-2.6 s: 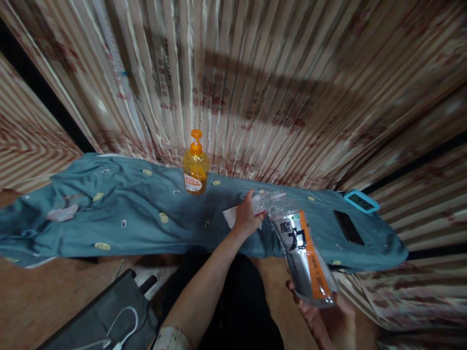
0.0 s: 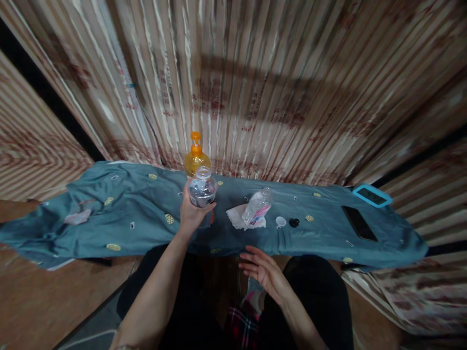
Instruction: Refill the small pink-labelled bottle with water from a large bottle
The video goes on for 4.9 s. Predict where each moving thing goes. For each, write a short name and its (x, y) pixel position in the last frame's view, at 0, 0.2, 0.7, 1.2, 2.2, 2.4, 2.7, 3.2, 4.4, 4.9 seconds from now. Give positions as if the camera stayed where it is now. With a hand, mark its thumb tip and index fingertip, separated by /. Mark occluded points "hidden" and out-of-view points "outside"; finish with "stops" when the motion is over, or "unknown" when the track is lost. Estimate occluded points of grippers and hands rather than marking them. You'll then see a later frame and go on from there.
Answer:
black bottle cap: (294, 223) (294, 223) (294, 223) (293, 222) (267, 190) stops
left hand: (216, 204)/(192, 180) (218, 208)/(189, 181) (207, 228)/(176, 206) (260, 226)/(240, 194) (258, 217)/(252, 196) stops
right hand: (255, 256)/(248, 248) (266, 260)/(259, 251) (295, 247)/(295, 241) (287, 223)/(290, 214) (271, 194)/(261, 195) (269, 196)/(263, 196) (260, 193)/(268, 191) (261, 194)/(270, 192) (266, 197)/(263, 189) (265, 197)/(268, 189)

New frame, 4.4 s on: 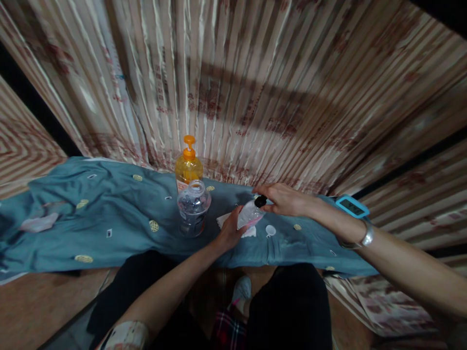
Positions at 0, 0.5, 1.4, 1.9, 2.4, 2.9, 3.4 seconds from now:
black bottle cap: (260, 201) (260, 202) (259, 202) (259, 199) (253, 196) (256, 199) (257, 200)
white tissue: (237, 225) (237, 225) (237, 225) (237, 225) (247, 234) (287, 235) (261, 210)
left hand: (250, 225)/(244, 207) (251, 225)/(244, 207) (251, 224)/(248, 209) (251, 226)/(246, 207) (248, 223)/(243, 210) (249, 225)/(244, 211) (246, 228)/(244, 217)
right hand: (258, 208)/(255, 199) (257, 208)/(260, 200) (256, 207)/(259, 204) (261, 212)/(260, 209) (247, 229)/(249, 230) (291, 226)/(285, 227) (252, 211)/(261, 203)

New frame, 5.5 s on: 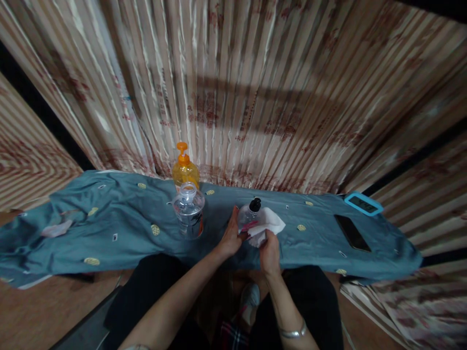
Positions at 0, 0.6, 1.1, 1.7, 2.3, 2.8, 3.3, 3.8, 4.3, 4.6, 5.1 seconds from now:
small pink-labelled bottle: (250, 219) (247, 221) (253, 219) (248, 221) (253, 222) (226, 204) (207, 192) stops
black bottle cap: (255, 204) (256, 204) (258, 205) (256, 205) (263, 208) (232, 186) (212, 172) stops
white tissue: (266, 226) (236, 259) (248, 210) (240, 235) (242, 239) (234, 274) (226, 271) (196, 246) (154, 229) (162, 225) (160, 225)
left hand: (250, 234)/(238, 207) (232, 247)/(235, 242) (252, 219)/(245, 205) (249, 238)/(240, 221) (254, 242)/(244, 225) (244, 255)/(245, 265) (236, 246)/(238, 263) (194, 230)/(199, 229) (145, 220)/(156, 215) (165, 219)/(169, 213) (187, 230)/(176, 215)
right hand: (262, 233)/(259, 229) (267, 258)/(266, 240) (246, 229)/(251, 208) (246, 229)/(252, 210) (246, 227)/(254, 216) unknown

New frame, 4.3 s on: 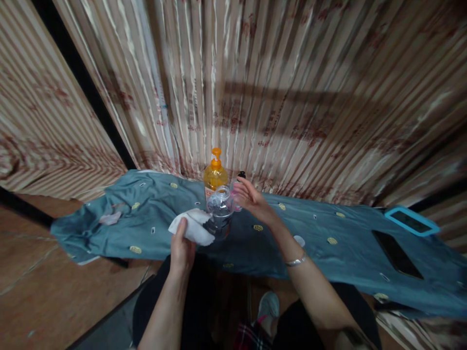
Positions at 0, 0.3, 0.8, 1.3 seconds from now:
left hand: (184, 216)/(191, 213) (200, 217)/(201, 211) (219, 229)/(207, 214) (221, 231)/(207, 216)
right hand: (234, 201)/(237, 179) (218, 227)/(221, 210) (213, 232)/(216, 213) (211, 171)/(217, 153)

